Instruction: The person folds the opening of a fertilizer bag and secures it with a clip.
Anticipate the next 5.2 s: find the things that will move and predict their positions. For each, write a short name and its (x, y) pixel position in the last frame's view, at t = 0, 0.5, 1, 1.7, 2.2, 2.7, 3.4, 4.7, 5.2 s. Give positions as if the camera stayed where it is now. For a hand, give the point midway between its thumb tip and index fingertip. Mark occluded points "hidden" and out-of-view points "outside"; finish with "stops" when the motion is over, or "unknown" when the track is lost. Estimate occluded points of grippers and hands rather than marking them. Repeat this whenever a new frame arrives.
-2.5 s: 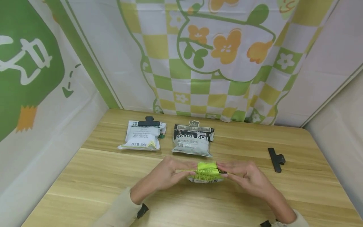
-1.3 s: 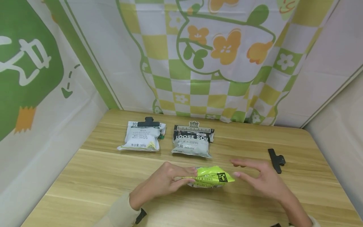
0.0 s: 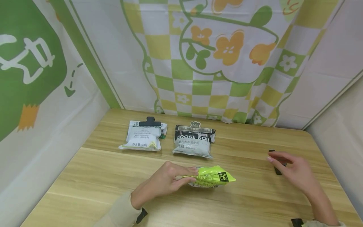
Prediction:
black bag clip: (276, 162) (276, 162) (276, 162) (276, 162) (275, 161) (275, 161) (270, 155) (250, 156) (236, 162)
right hand: (261, 155) (268, 155) (271, 154) (273, 157) (273, 158) (274, 157) (268, 151) (246, 154) (235, 160)

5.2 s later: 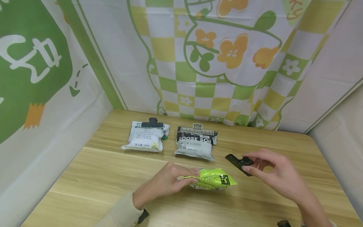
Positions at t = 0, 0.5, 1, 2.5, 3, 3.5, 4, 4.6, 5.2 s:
black bag clip: (240, 164) (233, 173) (223, 181) (215, 178) (214, 176) (213, 175) (211, 175) (211, 172) (211, 169)
left hand: (193, 179) (193, 179) (193, 178) (192, 171) (192, 170) (192, 171) (195, 176) (195, 173) (195, 170)
right hand: (237, 163) (226, 172) (216, 182) (207, 181) (205, 180) (204, 177) (204, 176) (214, 172) (209, 176)

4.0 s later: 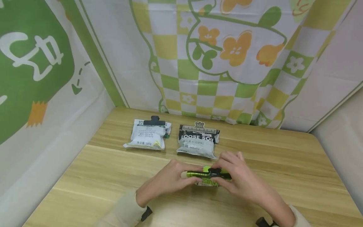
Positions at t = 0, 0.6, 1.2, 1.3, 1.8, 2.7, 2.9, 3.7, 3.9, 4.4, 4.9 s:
lime green fertilizer bag: (208, 178) (213, 175) (212, 173) (212, 173) (212, 172) (219, 174) (224, 169) (240, 156) (246, 152) (252, 151) (253, 152)
black bag clip: (213, 173) (214, 171) (214, 168) (214, 168) (213, 166) (224, 157) (229, 152) (245, 135) (251, 132) (255, 132) (254, 134)
left hand: (197, 174) (197, 171) (198, 169) (197, 169) (197, 168) (205, 163) (208, 162) (224, 141) (230, 140) (238, 142) (238, 145)
right hand: (206, 175) (217, 170) (212, 175) (210, 175) (209, 175) (222, 179) (226, 176) (244, 162) (251, 158) (260, 153) (260, 154)

